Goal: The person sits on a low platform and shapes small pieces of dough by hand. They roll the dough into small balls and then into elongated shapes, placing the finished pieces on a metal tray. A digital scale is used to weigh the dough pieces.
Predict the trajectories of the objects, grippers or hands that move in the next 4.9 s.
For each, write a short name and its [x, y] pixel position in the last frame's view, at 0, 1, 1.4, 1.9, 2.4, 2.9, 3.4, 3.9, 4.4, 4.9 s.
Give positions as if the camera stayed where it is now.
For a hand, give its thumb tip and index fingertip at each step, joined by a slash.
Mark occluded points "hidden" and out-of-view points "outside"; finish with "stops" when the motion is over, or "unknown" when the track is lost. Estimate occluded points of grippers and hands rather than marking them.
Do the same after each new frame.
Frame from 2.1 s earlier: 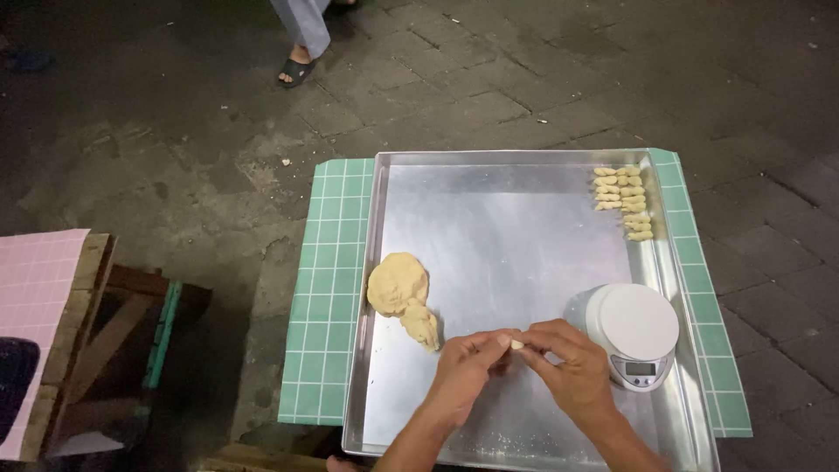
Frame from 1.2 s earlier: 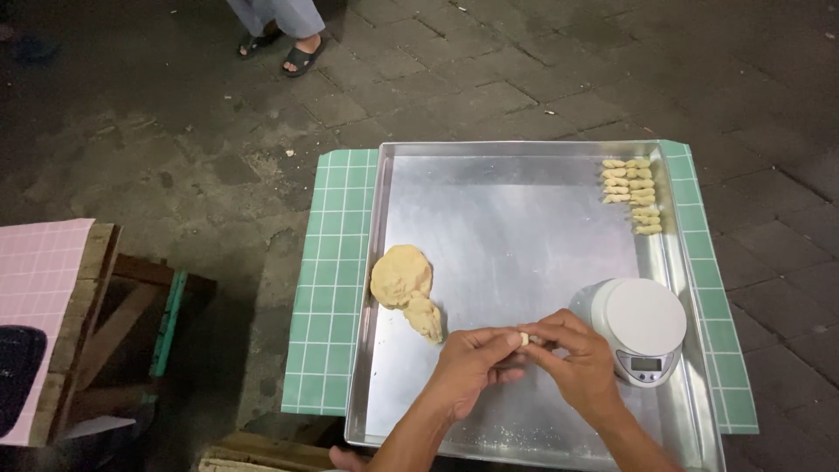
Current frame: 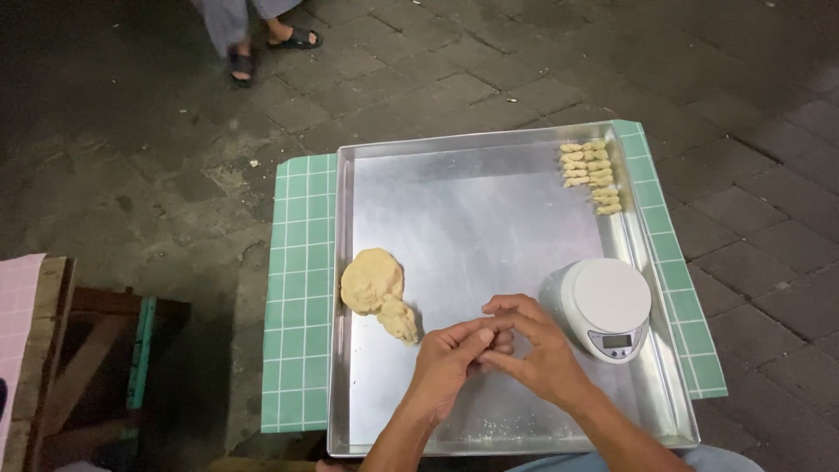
left hand: [491, 331]/[505, 322] [492, 348]/[521, 335] [468, 330]/[490, 314] [504, 359]/[494, 336] [513, 458]/[524, 463] [518, 451]/[527, 456] [529, 409]/[521, 405] [513, 452]/[507, 458] [503, 442]/[497, 454] [506, 440]/[508, 464]
right hand: [483, 355]/[482, 331] [531, 377]/[533, 291] [521, 331]/[505, 291] [511, 336]/[495, 299] [445, 311]/[460, 263] [441, 243]/[457, 207] [467, 307]/[475, 263] [454, 305]/[463, 259] [456, 276]/[471, 236] [450, 266]/[468, 219]

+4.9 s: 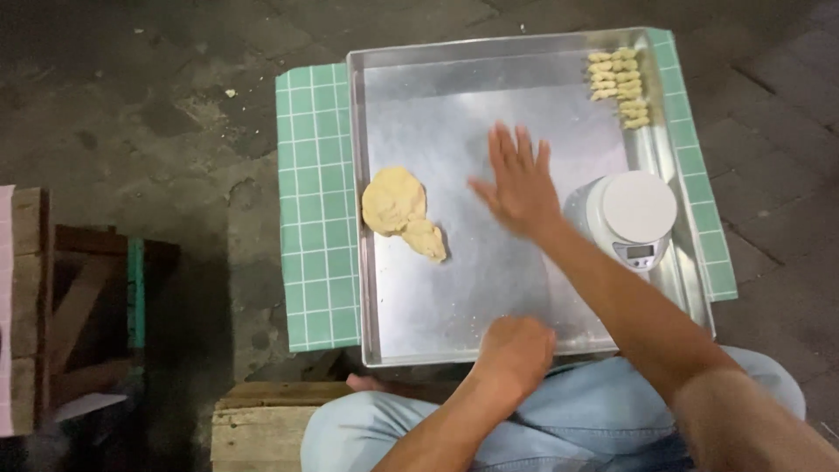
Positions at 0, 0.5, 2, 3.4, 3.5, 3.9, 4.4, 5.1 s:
left hand: [531, 347]/[533, 368] [532, 350]/[537, 367] [544, 383]/[556, 377] [561, 135]/[535, 91] [561, 131]/[532, 85] [578, 216]/[555, 166] [577, 158]/[539, 112] [567, 107]/[521, 69]
right hand: [472, 183]/[493, 131] [491, 285]/[489, 237] [455, 273]/[459, 219] [690, 193]/[724, 179] [693, 188]/[722, 178] [688, 191]/[713, 180] [690, 190]/[713, 177] [685, 192]/[705, 181]

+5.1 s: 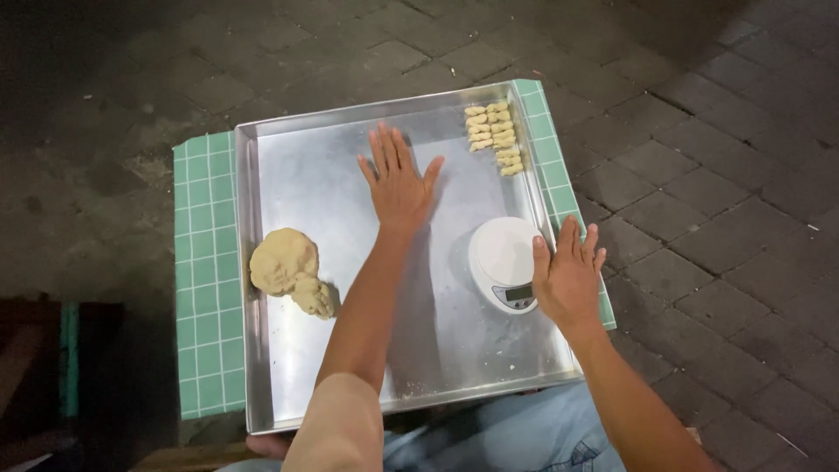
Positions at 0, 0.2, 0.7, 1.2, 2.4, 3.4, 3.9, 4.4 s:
small piece of pale yellow dough: hidden hidden hidden hidden hidden [397, 208] [432, 242] [413, 247]
left hand: [441, 161]/[395, 130] [467, 232]/[429, 194] [448, 151]/[420, 115] [468, 254]/[454, 216] [452, 141]/[422, 106] [457, 142]/[430, 112] [418, 232]/[404, 194] [394, 252]/[395, 248]

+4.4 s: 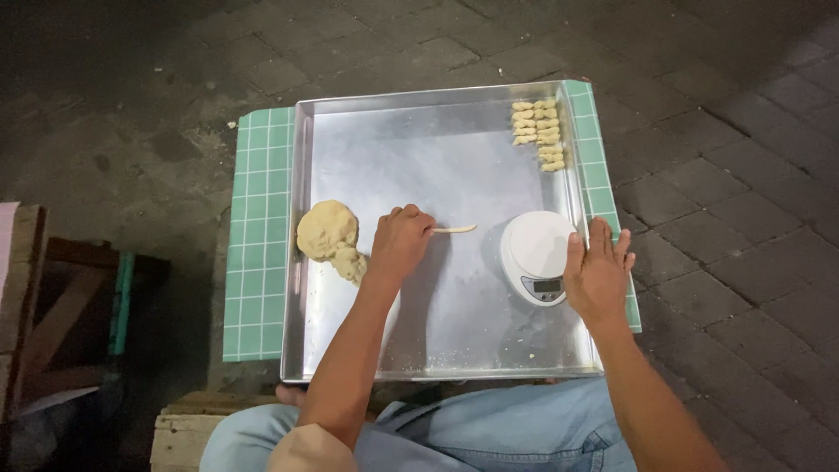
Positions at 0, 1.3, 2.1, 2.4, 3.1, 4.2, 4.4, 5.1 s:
left hand: [430, 233]/[432, 229] [499, 195]/[487, 161] [503, 167]/[488, 135] [507, 181]/[490, 150] [508, 161]/[494, 128] [513, 226]/[508, 191] [505, 175]/[499, 143] [500, 214]/[499, 184]

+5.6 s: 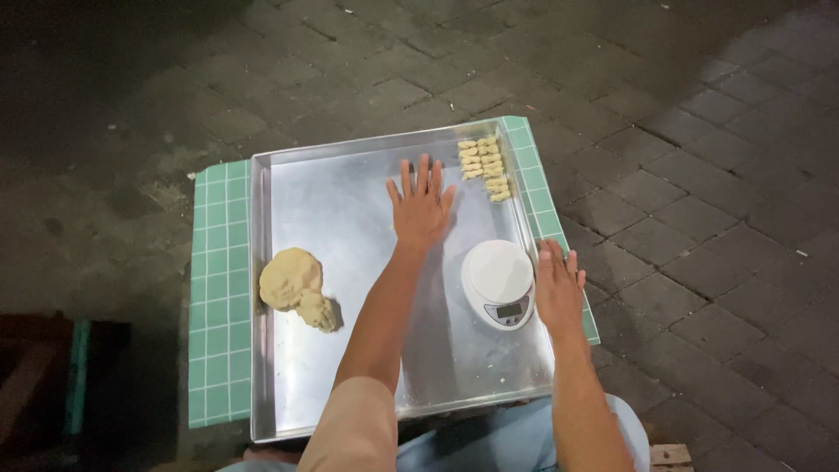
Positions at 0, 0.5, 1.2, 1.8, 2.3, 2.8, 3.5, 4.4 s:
small piece of pale yellow dough: hidden [418, 241] [414, 251] [387, 295] [406, 291] [416, 293] [408, 312] [405, 314]
left hand: [452, 188]/[436, 160] [400, 230]/[391, 201] [400, 258]/[398, 256] [392, 316]/[379, 299] [418, 329]/[397, 312] [410, 323]/[408, 301] [402, 319]/[397, 314] [402, 320]/[404, 306]
right hand: [543, 252]/[542, 243] [557, 199]/[553, 181] [417, 254]/[423, 269] [379, 287]/[385, 283] [408, 287]/[398, 289] [427, 282]/[418, 294] [428, 303]/[428, 309] [418, 324]/[420, 320]

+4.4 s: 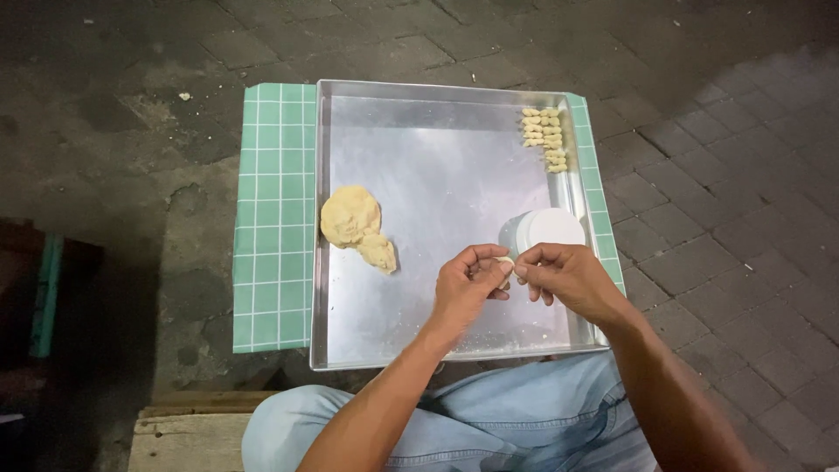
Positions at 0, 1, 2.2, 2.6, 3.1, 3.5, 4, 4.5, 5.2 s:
small piece of pale yellow dough: [506, 261] [514, 269] [519, 271] [520, 271] [523, 274] stops
left hand: [510, 265]/[505, 254] [513, 281]/[503, 253] [515, 288]/[511, 276] [516, 279]/[515, 271] [511, 273]/[516, 265] [517, 273]/[514, 263] [515, 272]/[509, 268] [517, 283]/[515, 264] [515, 279]/[519, 263]
right hand: [520, 271]/[515, 269] [522, 275]/[524, 262] [527, 283]/[529, 271] [526, 279]/[527, 263] [521, 283]/[520, 265] [525, 288]/[518, 264] stops

